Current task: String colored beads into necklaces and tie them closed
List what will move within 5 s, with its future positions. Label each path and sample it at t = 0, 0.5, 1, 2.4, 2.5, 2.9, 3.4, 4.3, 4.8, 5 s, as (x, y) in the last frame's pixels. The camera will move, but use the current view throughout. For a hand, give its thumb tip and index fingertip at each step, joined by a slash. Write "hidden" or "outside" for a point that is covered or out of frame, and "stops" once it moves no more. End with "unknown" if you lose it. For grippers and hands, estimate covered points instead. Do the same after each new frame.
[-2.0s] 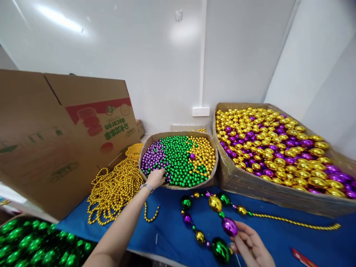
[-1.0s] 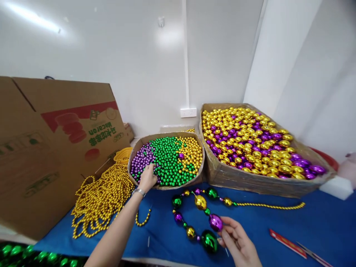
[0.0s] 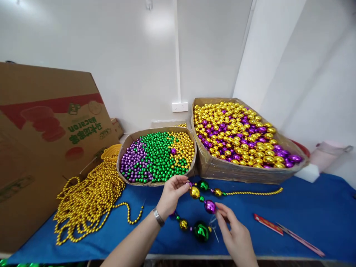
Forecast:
multicolored bead necklace strand: (186, 219) (165, 197) stops
long beading needle: (202, 199) (221, 198) (231, 179) (247, 187) (243, 185) (235, 187) (204, 195) (195, 210) (193, 216) (194, 216)
small purple bead: (189, 184) hidden hidden (192, 228) stops
large green bead: hidden hidden hidden hidden hidden hidden (78, 200) (174, 193) stops
left hand: (190, 184)/(188, 179) (219, 191)/(219, 193) (220, 207)/(217, 186) unknown
right hand: (217, 215)/(216, 205) (229, 213)/(224, 203) (231, 196)/(224, 193) (242, 203)/(237, 199) (239, 202)/(234, 199) (232, 205)/(227, 202) (209, 220)/(204, 211) (211, 236)/(204, 226) (211, 240)/(202, 230) (211, 239)/(202, 229)

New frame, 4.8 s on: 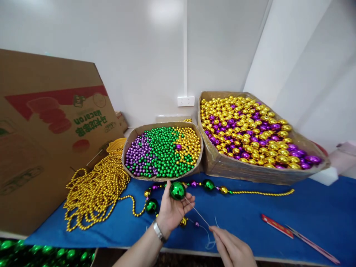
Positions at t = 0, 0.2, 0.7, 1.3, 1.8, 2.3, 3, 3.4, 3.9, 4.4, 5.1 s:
long beading needle: (199, 213) (199, 214) (201, 215) (195, 200) (199, 195) (201, 193) (202, 196) (202, 197) (211, 203) (214, 182) (203, 192)
large green bead: (177, 191) (178, 190) (187, 201) (204, 214) (213, 213) (220, 214) (219, 212) (218, 212) (221, 220) stops
medium purple bead: (179, 147) (179, 147) (179, 147) (179, 147) (179, 147) (179, 147) (179, 147) (179, 147) (179, 147) (179, 147) (190, 169)
left hand: (170, 181)/(185, 187) (170, 181)/(185, 187) (178, 187)/(193, 194) (185, 191)/(195, 189) (179, 161)/(183, 161) (190, 177)/(192, 175) (193, 180)/(195, 181) (193, 180)/(193, 182) (206, 193)/(206, 196) (192, 152)/(193, 151) (189, 165)/(187, 163)
right hand: (218, 239)/(208, 228) (217, 237)/(208, 227) (216, 233)/(206, 224) (216, 229)/(208, 220) (222, 226)/(215, 219) (224, 227)/(217, 219) (224, 227)/(217, 217) (225, 228)/(217, 217) (225, 217)/(219, 206) (219, 201)/(212, 197) (215, 213)/(208, 206)

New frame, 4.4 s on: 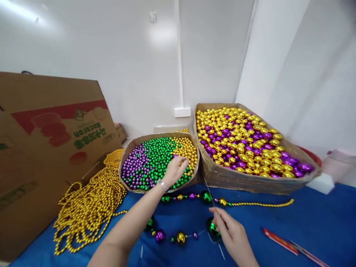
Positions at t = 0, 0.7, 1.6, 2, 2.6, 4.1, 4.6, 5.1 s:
long beading needle: (210, 194) (199, 205) (202, 211) (206, 213) (199, 200) hidden (211, 192) (208, 189)
medium purple bead: (176, 156) (186, 181) (190, 193) (198, 200) (208, 215) hidden (226, 205) (221, 203)
left hand: (188, 163)/(189, 161) (185, 177)/(183, 174) (195, 195)/(187, 184) (195, 195)/(191, 185) (176, 174)/(178, 170) (216, 143)/(217, 142) (220, 144)/(218, 142) (200, 167)/(202, 166)
right hand: (216, 215)/(209, 210) (213, 228)/(206, 221) (214, 231)/(206, 224) (216, 231)/(209, 223) (217, 230)/(210, 222) unknown

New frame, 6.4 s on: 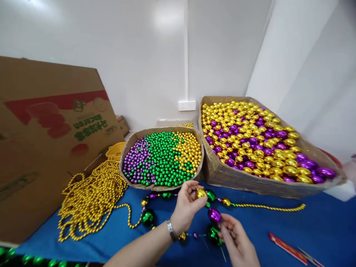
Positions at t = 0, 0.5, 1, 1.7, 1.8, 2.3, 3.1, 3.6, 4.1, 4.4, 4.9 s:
long beading needle: (209, 205) (210, 184) (211, 186) (206, 188) (205, 189) (202, 191) (199, 194) (199, 192) (207, 196) (227, 215) (249, 215)
medium purple bead: (214, 216) (221, 214) (225, 220) (224, 223) (224, 225) (225, 228) (224, 226) (226, 226) (234, 226) (241, 229) (229, 237)
small green bead: (208, 205) (219, 204) (222, 209) (219, 211) (218, 212) (217, 214) (213, 212) (215, 212) (223, 214) (230, 217) (221, 219)
medium gold bead: (201, 195) (213, 194) (215, 199) (212, 202) (211, 203) (211, 205) (207, 204) (208, 204) (216, 206) (223, 209) (240, 233)
small purple bead: hidden hidden hidden hidden hidden hidden (194, 185) (195, 186) (202, 192) (217, 199) (220, 210)
left hand: (207, 199)/(198, 185) (190, 173)/(195, 169) (154, 169)/(156, 168) (151, 183)/(151, 182) (151, 184)/(152, 182) (156, 177)/(159, 172) (193, 183)/(193, 180) (194, 184)/(195, 181) (206, 194)/(204, 187) (220, 201)/(218, 196) (246, 203)/(244, 203)
right hand: (221, 226)/(220, 216) (226, 219)/(225, 208) (231, 225)/(228, 212) (230, 227)/(226, 213) (230, 228)/(225, 214) (230, 229)/(224, 216) (230, 228)/(224, 214) (233, 229)/(227, 215) (239, 229)/(234, 218) (245, 233)/(241, 222) (250, 230)/(246, 218)

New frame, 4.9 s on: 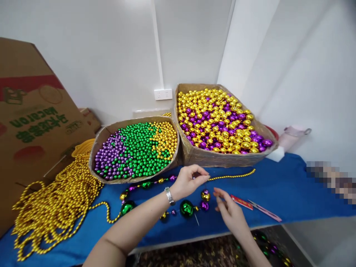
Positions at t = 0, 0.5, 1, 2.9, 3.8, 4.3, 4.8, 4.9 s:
multicolored bead necklace strand: (147, 186) (147, 186) (155, 206) (131, 193) stops
long beading needle: (211, 185) (208, 175) (229, 172) (227, 178) (187, 195) (180, 206) (182, 204) (182, 204)
small green bead: (193, 194) (187, 196) (180, 199) stops
small purple bead: (191, 187) (193, 195) (195, 203) stops
large green bead: hidden hidden hidden hidden hidden (155, 187) (161, 194) (161, 194)
left hand: (209, 177)/(209, 177) (207, 170)/(209, 166) (185, 210)/(185, 206) unknown
right hand: (215, 197)/(213, 189) (212, 189)/(209, 189) (228, 189)/(226, 188) (225, 197)/(221, 195) (198, 217)/(194, 210) (198, 228)/(193, 221) (202, 224)/(196, 215) (203, 224)/(196, 214)

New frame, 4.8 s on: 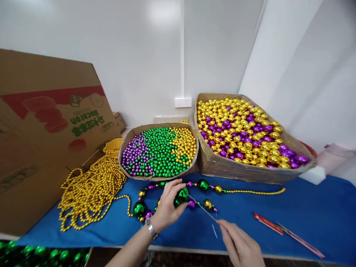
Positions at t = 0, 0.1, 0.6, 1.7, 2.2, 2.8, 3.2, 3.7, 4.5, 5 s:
long beading needle: (202, 208) (202, 208) (206, 212) (194, 199) (200, 193) (203, 189) (203, 192) (217, 205) (237, 182) hidden
large green bead: (182, 194) (182, 194) (186, 201) (205, 212) (212, 209) (215, 205) (215, 207) (222, 212) (231, 211) hidden
small gold bead: hidden hidden hidden hidden hidden (190, 171) (196, 182) (213, 201) hidden hidden
left hand: (185, 203)/(186, 184) (185, 203)/(186, 185) (189, 214)/(194, 190) (192, 195)/(191, 181) (178, 160)/(180, 156) (188, 169)/(191, 168) (195, 180)/(196, 178) (214, 196)/(214, 196) (245, 157)/(244, 164) (226, 154)/(231, 156)
right hand: (224, 232)/(216, 222) (224, 233)/(217, 221) (228, 229)/(220, 220) (218, 227)/(212, 219) (224, 224)/(219, 216) (227, 222)/(222, 215) (228, 223)/(222, 216) (234, 222)/(228, 217) (242, 203)/(232, 199) unknown

